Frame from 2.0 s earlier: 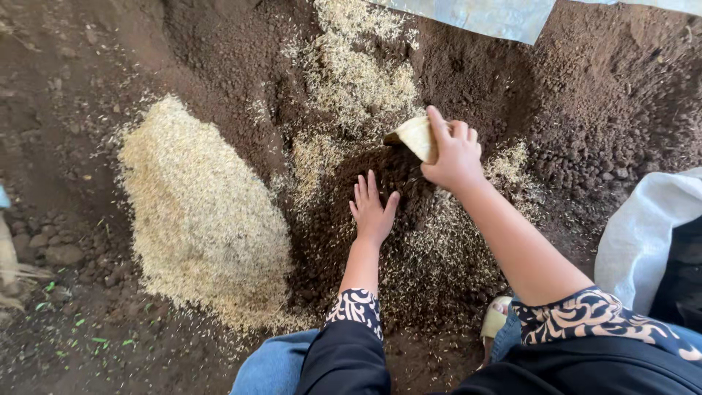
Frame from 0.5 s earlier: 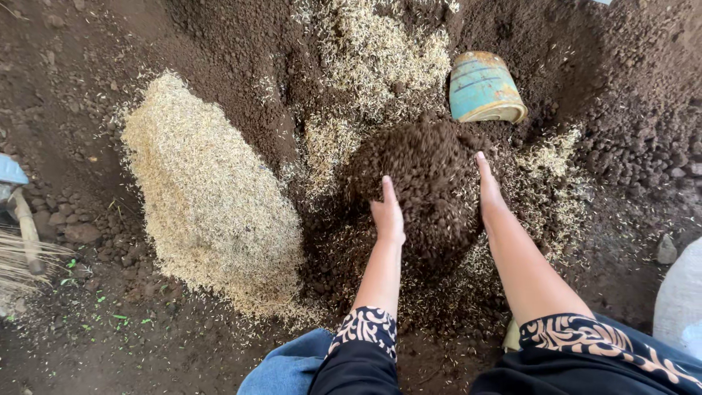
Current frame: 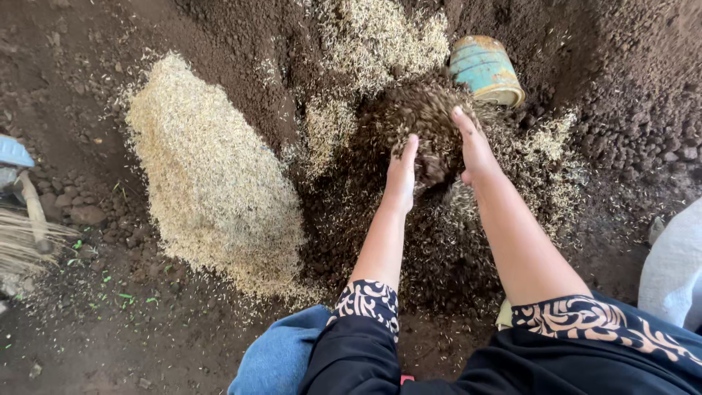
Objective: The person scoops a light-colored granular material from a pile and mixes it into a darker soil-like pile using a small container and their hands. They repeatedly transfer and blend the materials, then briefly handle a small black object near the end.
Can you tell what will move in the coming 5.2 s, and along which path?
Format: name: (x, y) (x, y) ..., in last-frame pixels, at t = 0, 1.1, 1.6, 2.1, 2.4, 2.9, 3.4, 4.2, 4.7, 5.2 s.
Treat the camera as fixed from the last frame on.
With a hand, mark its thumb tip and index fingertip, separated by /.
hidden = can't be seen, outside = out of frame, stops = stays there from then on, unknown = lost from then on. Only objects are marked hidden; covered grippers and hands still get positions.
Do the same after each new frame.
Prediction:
left hand: (414, 136)/(399, 147) (394, 189)/(384, 210) (391, 149)/(375, 154) (352, 199)/(329, 214) (380, 195)/(359, 212) (407, 155)/(393, 179) (393, 151)/(368, 137) (361, 130)/(359, 128) (405, 249)/(405, 240) (357, 202)/(333, 214)
right hand: (455, 111)/(469, 117) (480, 192)/(466, 202) (466, 132)/(467, 129) (496, 169)/(512, 173) (478, 179)/(482, 194) (461, 154)/(467, 165) (411, 121)/(423, 106) (409, 165)/(405, 161) (471, 130)/(467, 125) (505, 172)/(522, 192)

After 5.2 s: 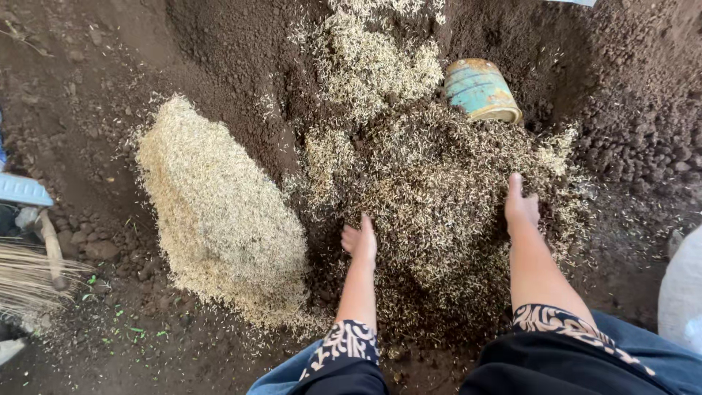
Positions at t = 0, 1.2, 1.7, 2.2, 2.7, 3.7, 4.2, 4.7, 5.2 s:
left hand: (363, 212)/(341, 223) (351, 197)/(325, 199) (384, 187)/(368, 196) (389, 184)/(388, 185) (327, 194)/(329, 195) (402, 246)/(403, 242) (354, 236)/(333, 247) (390, 208)/(381, 234) (393, 170)/(375, 166)
right hand: (518, 176)/(538, 196) (470, 147)/(496, 144) (475, 156)/(484, 169) (444, 163)/(440, 157) (388, 175)/(381, 173) (427, 138)/(427, 122) (502, 201)/(522, 215) (475, 196)/(476, 212) (481, 148)/(482, 155)

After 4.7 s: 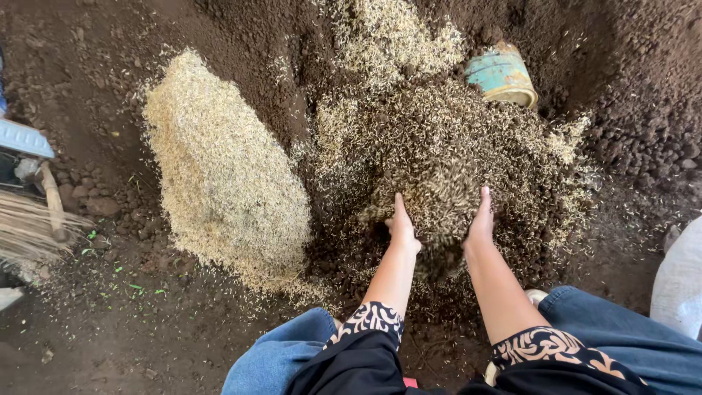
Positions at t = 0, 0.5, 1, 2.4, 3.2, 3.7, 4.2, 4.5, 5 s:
worn turquoise and cream plastic scoop: (500, 77) (500, 77) (500, 77) (500, 77) (487, 70) (506, 26) (507, 82) (476, 74) (582, 33)
left hand: (397, 194)/(384, 222) (405, 154)/(386, 151) (348, 190)/(327, 206) (357, 152)/(335, 161) (439, 170)/(421, 143) (436, 169)/(420, 141) (442, 169)/(426, 140) (440, 156)/(412, 131) (444, 164)/(421, 133)
right hand: (484, 188)/(481, 206) (496, 136)/(495, 146) (530, 168)/(536, 183) (472, 124)/(484, 142) (489, 112)/(476, 83) (500, 60)/(543, 7) (500, 107)/(518, 40) (478, 112)/(492, 26) (585, 51)/outside

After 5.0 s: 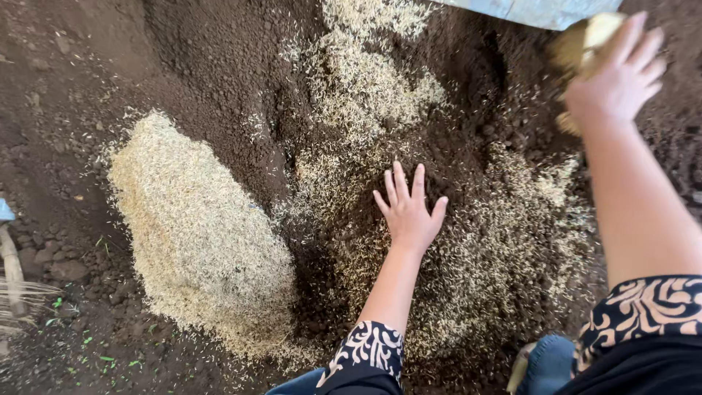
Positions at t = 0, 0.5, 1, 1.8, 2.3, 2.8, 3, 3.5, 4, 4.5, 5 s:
worn turquoise and cream plastic scoop: (587, 60) (581, 83) (506, 112) (613, 62) (583, 90) (511, 132) (476, 139) (603, 73) (566, 110) (467, 132) (512, 101)
left hand: (443, 197)/(418, 164) (451, 196)/(426, 164) (453, 190)/(425, 156) (411, 207)/(388, 182) (421, 212)/(390, 180) (423, 210)/(392, 177) (414, 202)/(389, 173) (452, 209)/(434, 176) (448, 214)/(429, 180) (432, 202)/(414, 169) (377, 215)/(348, 206)
right hand: (591, 74)/(645, 17) (597, 90)/(627, 40) (509, 134)/(514, 76) (602, 76)/(673, 2) (582, 120)/(617, 61) (514, 155)/(522, 95) (489, 172)/(489, 103) (597, 102)/(649, 30) (568, 136)/(587, 86) (484, 164)/(495, 93) (520, 143)/(566, 110)

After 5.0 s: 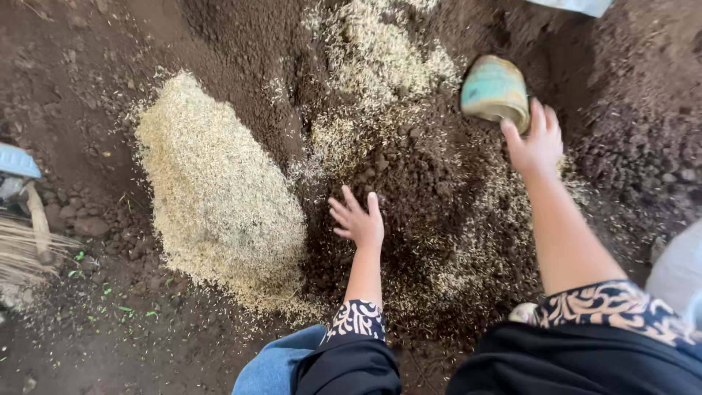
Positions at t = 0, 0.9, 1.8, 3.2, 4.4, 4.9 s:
worn turquoise and cream plastic scoop: (495, 91) (494, 107) stops
left hand: (374, 192)/(346, 185) (393, 179)/(388, 174) (390, 191)/(379, 189) (390, 208)/(384, 224) (412, 168)/(387, 172) (431, 187)/(406, 170)
right hand: (502, 125)/(539, 97) (415, 181)/(440, 153) (443, 173)/(439, 171) (462, 196)/(462, 204) (481, 148)/(478, 152) (484, 154)/(493, 164)

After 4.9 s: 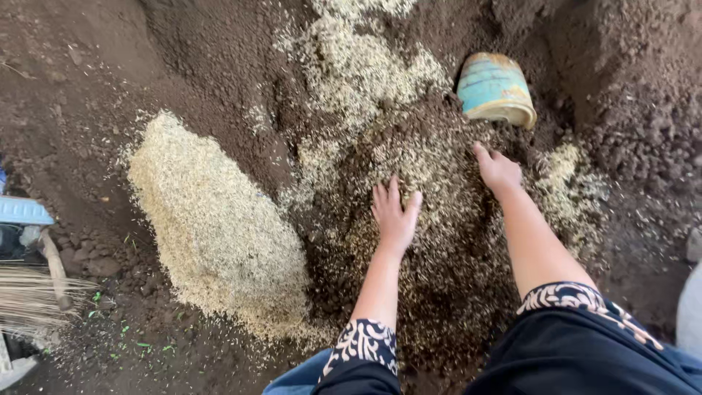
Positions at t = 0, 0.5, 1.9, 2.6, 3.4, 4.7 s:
left hand: (416, 193)/(390, 176) (424, 192)/(414, 172) (398, 187)/(399, 179) (388, 187)/(395, 189) (392, 187)/(400, 177) (423, 201)/(403, 175)
right hand: (476, 146)/(489, 154) (482, 153)/(494, 136) (406, 179)/(401, 176) (424, 170)/(421, 162) (429, 170)/(422, 166) (482, 137)/(481, 133)

